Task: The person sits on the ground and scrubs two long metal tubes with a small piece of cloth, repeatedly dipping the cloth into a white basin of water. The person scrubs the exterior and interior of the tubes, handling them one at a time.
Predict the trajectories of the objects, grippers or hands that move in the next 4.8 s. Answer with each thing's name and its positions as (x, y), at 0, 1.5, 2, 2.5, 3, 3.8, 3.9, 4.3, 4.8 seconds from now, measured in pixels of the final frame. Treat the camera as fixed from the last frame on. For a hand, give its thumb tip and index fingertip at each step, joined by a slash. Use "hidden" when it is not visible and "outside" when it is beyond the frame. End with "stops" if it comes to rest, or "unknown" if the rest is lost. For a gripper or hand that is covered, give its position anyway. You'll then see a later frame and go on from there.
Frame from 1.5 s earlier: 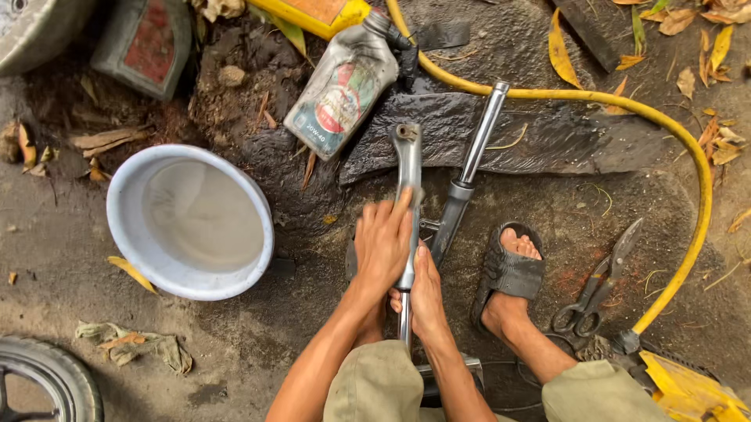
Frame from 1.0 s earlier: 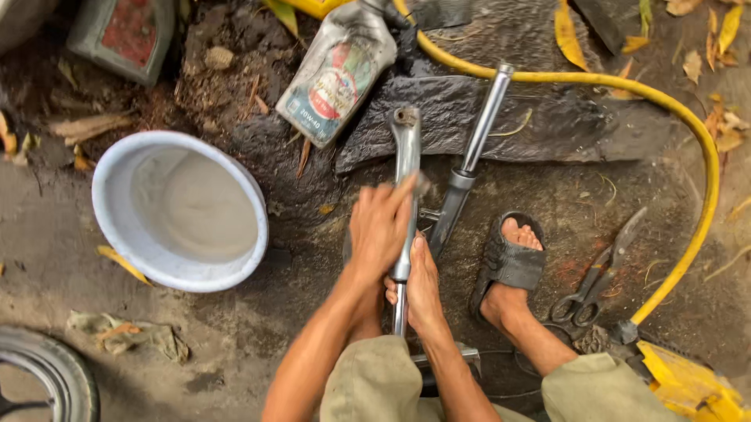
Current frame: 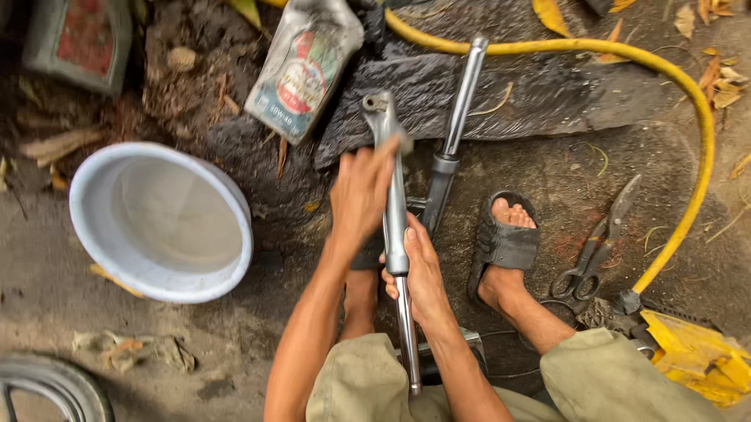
silver motorcycle fork tube: (395, 234) (401, 191) (402, 193) (404, 236) stops
small dark gray scrubbing cloth: (400, 141) (175, 229) (418, 156) hidden hidden hidden hidden hidden hidden
left hand: (392, 164)/(399, 139) (160, 220)/(157, 220) (402, 160)/(417, 154) (376, 142)/(392, 123) (388, 197)/(404, 158) (393, 224)/(406, 195) (393, 179)/(405, 150) (388, 173)/(399, 139) (387, 161)/(402, 131)
right hand: (411, 231)/(403, 214) (419, 190)/(411, 172) (414, 185)/(392, 200) (414, 240)/(415, 212) (407, 243)/(417, 210) (408, 243)/(410, 210) (408, 243)/(412, 213) (402, 244)/(416, 210) (406, 239)/(415, 206)

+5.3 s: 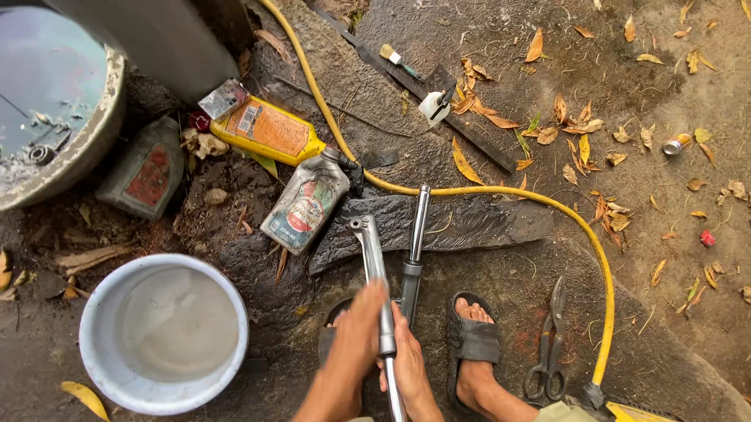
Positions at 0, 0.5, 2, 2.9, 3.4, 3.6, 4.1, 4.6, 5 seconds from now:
silver motorcycle fork tube: (385, 326) (387, 324) (434, 277) (460, 279) (451, 237) (436, 245) (459, 246) (457, 237) (466, 234)
small dark gray scrubbing cloth: hidden hidden (283, 320) (274, 267) (168, 318) hidden hidden hidden hidden
left hand: (379, 314)/(386, 283) (375, 330)/(387, 300) (277, 322)/(268, 311) (272, 282)/(264, 253) (162, 322)/(164, 305) (338, 257)/(350, 230) (405, 275)/(412, 232) (405, 261)/(413, 219) (417, 240)/(428, 204)
right hand: (403, 319)/(392, 302) (406, 318)/(394, 300) (392, 300)/(419, 243) (485, 277)/(554, 254) (483, 237)/(514, 217) (477, 239)/(490, 240) (502, 230)/(506, 236) (498, 209)/(504, 224) (512, 208)/(513, 221)

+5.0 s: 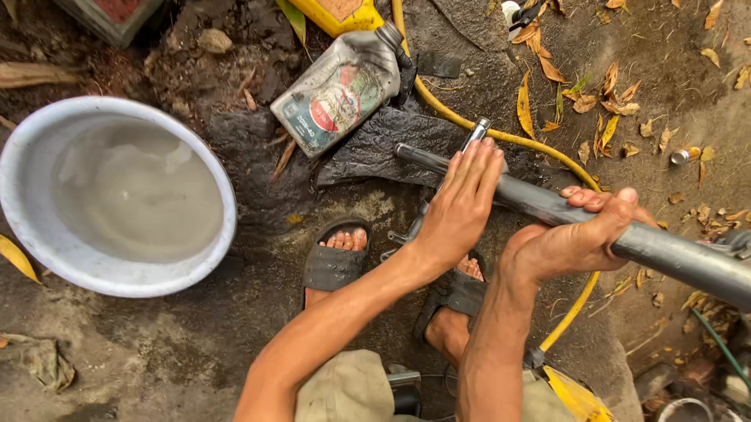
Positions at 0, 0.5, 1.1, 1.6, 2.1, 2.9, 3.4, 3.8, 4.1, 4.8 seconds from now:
silver motorcycle fork tube: (549, 209) (550, 207) (541, 217) (539, 218) (512, 243) (501, 248) (493, 250) (486, 250) (495, 250) (497, 246)
small dark gray scrubbing cloth: hidden hidden hidden (437, 171) (463, 200) (449, 201) (451, 198) (446, 220) (448, 210) (456, 214)
left hand: (464, 190)/(499, 154) (451, 216)/(497, 180) (459, 205)/(499, 167) (425, 193)/(442, 159) (457, 206)/(464, 169) (466, 193)/(452, 198) (472, 191)/(458, 195) (471, 218)/(458, 218) (473, 208)/(460, 209) (473, 210)/(462, 210)
right hand: (630, 199)/(621, 213) (617, 204)/(623, 213) (609, 219)/(610, 229) (630, 247)/(620, 234) (566, 274)/(571, 275) (544, 287)/(556, 290) (531, 290)/(549, 288) (520, 295)/(540, 292) (522, 297)/(549, 291) (558, 278)/(550, 281)

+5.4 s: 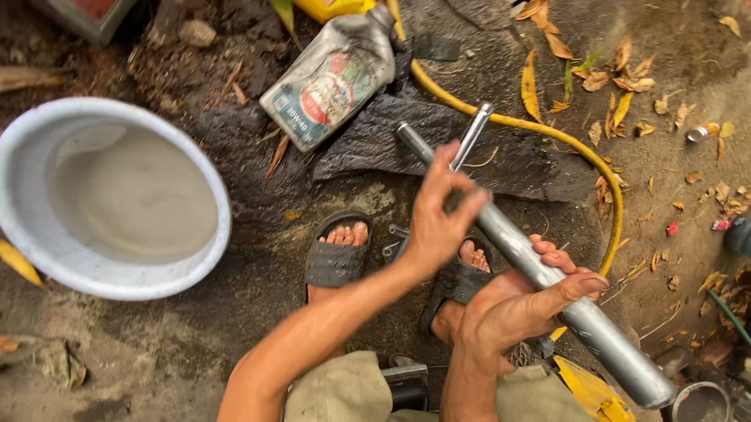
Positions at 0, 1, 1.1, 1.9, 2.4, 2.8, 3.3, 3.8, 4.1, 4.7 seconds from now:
silver motorcycle fork tube: (512, 244) (508, 246) (509, 247) (511, 247) (495, 250) (490, 243) (476, 244) (430, 259) (416, 260) (387, 266)
small dark gray scrubbing cloth: (462, 199) (465, 207) (460, 199) (461, 197) (455, 211) (449, 179) (436, 176) (411, 208) (401, 199) (375, 202)
left hand: (484, 195)/(475, 196) (486, 208)/(475, 207) (482, 194)/(470, 194) (482, 197)/(475, 194) (481, 213)/(473, 210) (473, 178)/(462, 175) (456, 179)/(447, 175) (432, 211)/(422, 210) (422, 203)/(411, 202) (392, 205)/(385, 204)
right hand: (593, 288)/(564, 274) (578, 282)/(568, 279) (578, 282)/(568, 283) (573, 286)/(569, 281) (532, 280)/(561, 282) (526, 283)/(563, 281) (492, 301)/(539, 293) (431, 322)/(453, 334) (407, 325)/(423, 334) (368, 331)/(377, 338)

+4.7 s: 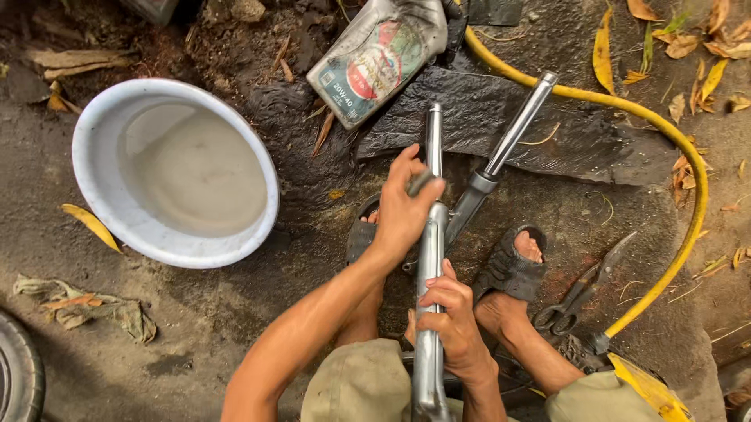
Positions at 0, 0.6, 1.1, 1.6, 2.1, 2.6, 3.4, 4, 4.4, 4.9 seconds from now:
silver motorcycle fork tube: (432, 249) (415, 254) (417, 252) (417, 251) (414, 257) (415, 255) (427, 253) (490, 238) (511, 221) (528, 231)
small dark gray scrubbing cloth: (421, 182) (400, 230) (400, 245) (399, 245) (404, 236) (402, 249) (411, 289) (160, 185) (373, 185) (471, 186)
left hand: (440, 185)/(432, 183) (419, 229)/(410, 234) (412, 250)/(407, 252) (412, 252)/(406, 256) (424, 235)/(411, 245) (422, 252)/(405, 253) (428, 296)/(413, 293) (163, 181)/(157, 175) (396, 206)/(400, 183) (489, 191)/(488, 179)
right hand: (411, 312)/(419, 320) (396, 316)/(391, 324) (399, 312)/(396, 319) (398, 313)/(394, 319) (393, 321)/(397, 322) (394, 313)/(404, 321) (406, 319)/(430, 328) (486, 311)/(536, 318) (524, 287)/(577, 278) (546, 298)/(597, 287)

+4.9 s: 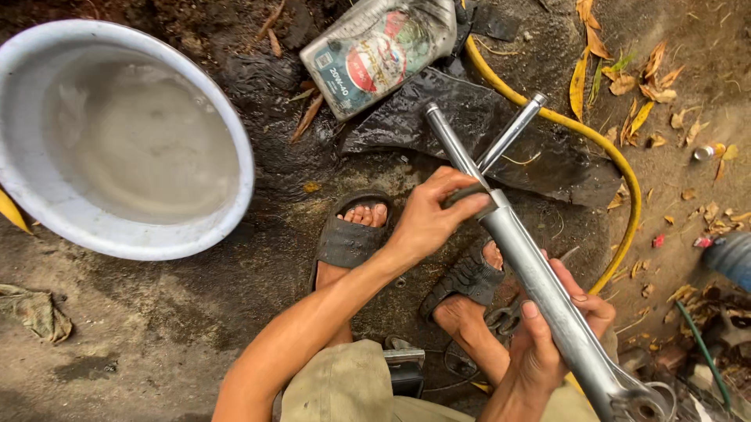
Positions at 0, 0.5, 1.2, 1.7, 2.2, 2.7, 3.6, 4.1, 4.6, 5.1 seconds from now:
silver motorcycle fork tube: (518, 244) (528, 244) (423, 257) (413, 256) (406, 249) (398, 254) (395, 258) (395, 256) (404, 253) (426, 249)
small dark gray scrubbing cloth: (466, 193) (492, 183) (406, 206) (401, 261) (415, 208) (403, 216) (405, 224) (396, 236) (408, 244) (421, 240)
left hand: (484, 201)/(483, 189) (517, 191)/(515, 180) (409, 194)/(416, 195) (413, 263)/(401, 261) (428, 204)/(412, 211) (418, 211)/(400, 219) (422, 220)/(406, 225) (413, 233)/(398, 241) (431, 220)/(407, 218) (445, 220)/(420, 215)
right hand: (530, 310)/(577, 302) (539, 308)/(581, 302) (431, 303)/(415, 298) (423, 301)/(400, 275) (410, 302)/(404, 267) (397, 304)/(401, 270) (391, 304)/(402, 267) (387, 304)/(401, 268) (402, 304)/(412, 265) (425, 300)/(435, 262)

